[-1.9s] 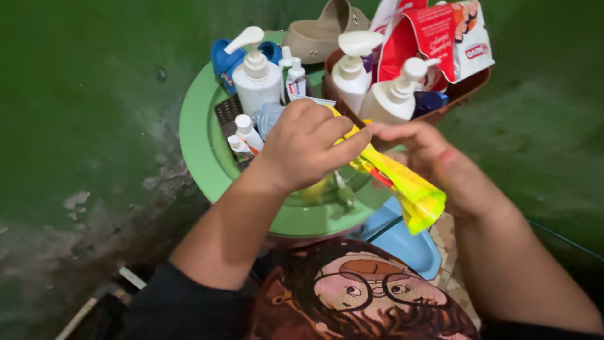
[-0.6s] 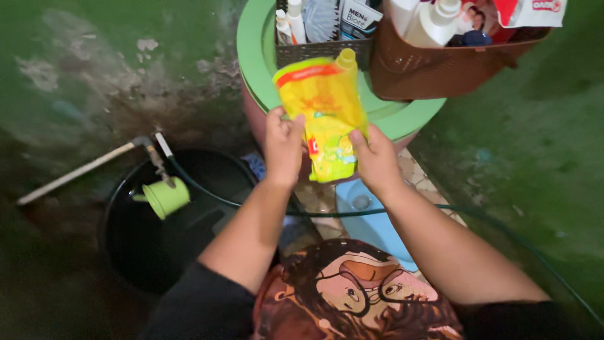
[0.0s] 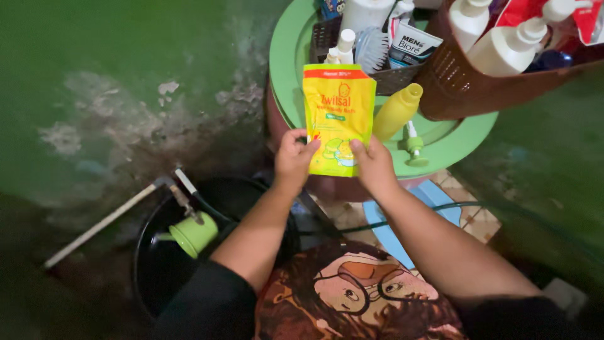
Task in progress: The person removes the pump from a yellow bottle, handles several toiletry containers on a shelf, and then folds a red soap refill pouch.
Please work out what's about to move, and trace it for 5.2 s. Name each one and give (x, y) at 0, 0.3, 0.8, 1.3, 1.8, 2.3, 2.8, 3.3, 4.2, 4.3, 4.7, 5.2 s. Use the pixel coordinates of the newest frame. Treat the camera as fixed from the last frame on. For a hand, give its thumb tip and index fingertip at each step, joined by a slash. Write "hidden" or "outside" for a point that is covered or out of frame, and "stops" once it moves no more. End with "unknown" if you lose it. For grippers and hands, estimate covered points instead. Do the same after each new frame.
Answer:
yellow Zwitsal refill pouch: (338, 120) (357, 119) (354, 120) (352, 126) (353, 127) (357, 128) (349, 119) (357, 124) (355, 128) (355, 127) (354, 129) (354, 132)
left hand: (317, 142)/(309, 133) (320, 147)/(318, 136) (313, 139)/(311, 138) (319, 156)/(325, 155) (323, 165)/(331, 167) (326, 159)/(334, 160) (328, 163)/(338, 163) (332, 160)/(340, 160) (331, 161)/(339, 162) (331, 161)/(341, 163) (329, 166)/(337, 164) (330, 167)/(337, 168)
right hand: (354, 143)/(350, 135) (367, 141)/(363, 134) (361, 148)/(367, 136) (330, 192)/(324, 160) (317, 198)/(308, 159) (315, 201)/(308, 162) (323, 203)/(308, 162) (320, 201)/(307, 160) (320, 197)/(310, 160) (321, 197)/(311, 160) (325, 192)/(312, 156) (322, 183)/(305, 152)

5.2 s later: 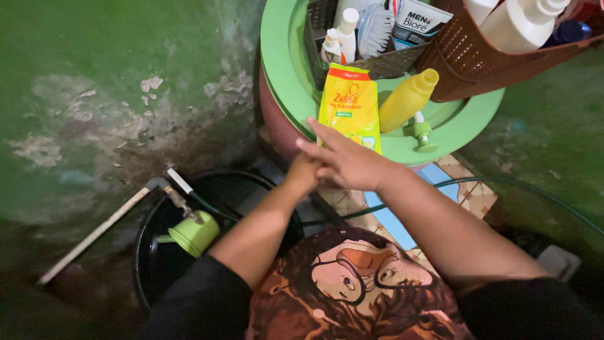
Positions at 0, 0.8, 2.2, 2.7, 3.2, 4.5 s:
yellow Zwitsal refill pouch: (350, 115) (348, 126) (350, 132) (351, 137) (321, 123) (387, 118)
left hand: (326, 154)/(333, 153) (330, 148)/(338, 148) (330, 157)/(340, 155) (329, 157)/(337, 151) (316, 157)/(304, 137) (367, 129)/(357, 118)
right hand: (318, 176)/(298, 143) (326, 198)/(307, 171) (319, 211)/(306, 159) (320, 209)/(300, 168) (351, 176)/(362, 125) (382, 123)/(367, 114)

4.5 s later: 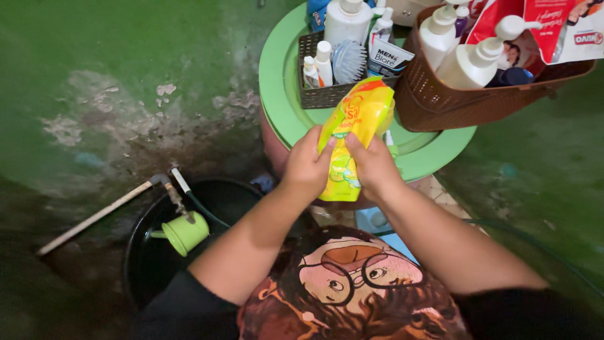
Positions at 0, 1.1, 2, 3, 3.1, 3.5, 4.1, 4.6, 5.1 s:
yellow Zwitsal refill pouch: (353, 132) (408, 32) (405, 19) (418, 23) (417, 23) (423, 24) stops
left hand: (334, 138)/(328, 130) (379, 37)/outside (417, 41)/(418, 20) (432, 51)/(435, 31) (431, 46)/(434, 30) (430, 39)/(431, 36) stops
right hand: (349, 136)/(339, 129) (477, 29)/(459, 21) (417, 67)/(419, 67) (406, 67)/(401, 55) (406, 69)/(403, 60) (407, 79)/(404, 75) (405, 86)/(402, 80) (402, 94)/(400, 77) (397, 105)/(395, 84)

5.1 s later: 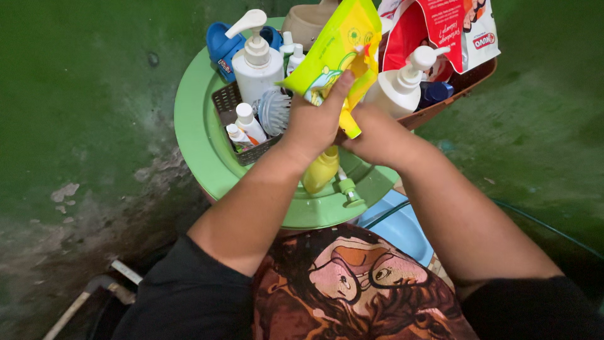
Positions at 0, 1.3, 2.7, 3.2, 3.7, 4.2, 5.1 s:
yellow Zwitsal refill pouch: (340, 62) (340, 63) (331, 62) (343, 66) (323, 68) (323, 67) (336, 65)
left hand: (349, 79)/(351, 70) (362, 90)/(366, 74) (347, 67)/(352, 61) (348, 72)/(360, 74) (336, 67)/(344, 65) (335, 68)/(346, 68) (351, 70)/(355, 65)
right hand: (335, 141)/(328, 121) (336, 120)/(323, 90) (337, 144)/(332, 125) (336, 125)/(335, 113) (344, 134)/(338, 119) (338, 140)/(334, 126) (340, 144)/(341, 116)

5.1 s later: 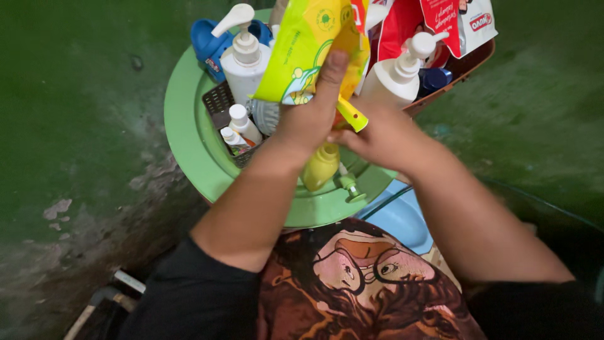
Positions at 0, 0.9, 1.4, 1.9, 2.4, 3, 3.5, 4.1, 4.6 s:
yellow Zwitsal refill pouch: (323, 57) (337, 59) (337, 50) (338, 47) (337, 47) (316, 65) (326, 48) (343, 38) (334, 59)
left hand: (338, 61)/(342, 55) (368, 41)/(359, 39) (354, 31)/(353, 26) (363, 30)/(356, 30) (358, 28)/(354, 28) outside/(330, 30) (361, 56)/(338, 12) (375, 58)/(358, 13) (359, 67)/(350, 40)
right hand: (332, 139)/(331, 109) (324, 134)/(316, 104) (328, 132)/(315, 106) (322, 134)/(313, 115) (316, 137)/(310, 120) (318, 109)/(310, 47) (311, 95)/(317, 48) (328, 71)/(324, 40) (328, 104)/(322, 92)

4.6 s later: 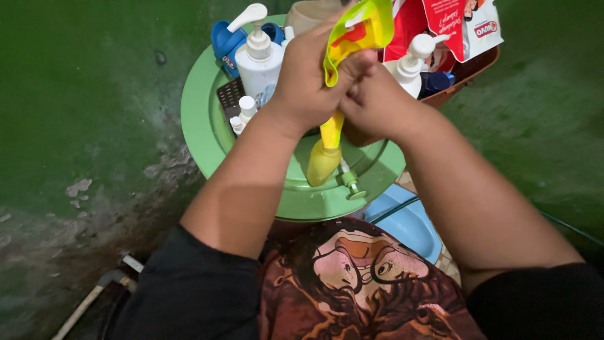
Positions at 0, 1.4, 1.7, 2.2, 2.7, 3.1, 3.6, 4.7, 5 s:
yellow Zwitsal refill pouch: (347, 55) (354, 52) (357, 50) (343, 65) (355, 69) (341, 83) (339, 94) (362, 57) (359, 60)
left hand: (370, 57)/(363, 35) (372, 60)/(371, 76) (368, 59)/(370, 71) (355, 39)/(363, 9) (346, 38)/(369, 20) (323, 51)/(364, 30) (342, 22)/(365, 45) (387, 84)/(364, 7) (386, 78)/(372, 17)
right hand: (341, 100)/(335, 89) (341, 138)/(330, 111) (339, 137)/(329, 123) (325, 144)/(324, 115) (362, 56)/(352, 55) (327, 79)/(324, 59) (339, 82)/(328, 67) (374, 87)/(353, 41) (353, 63)/(352, 42)

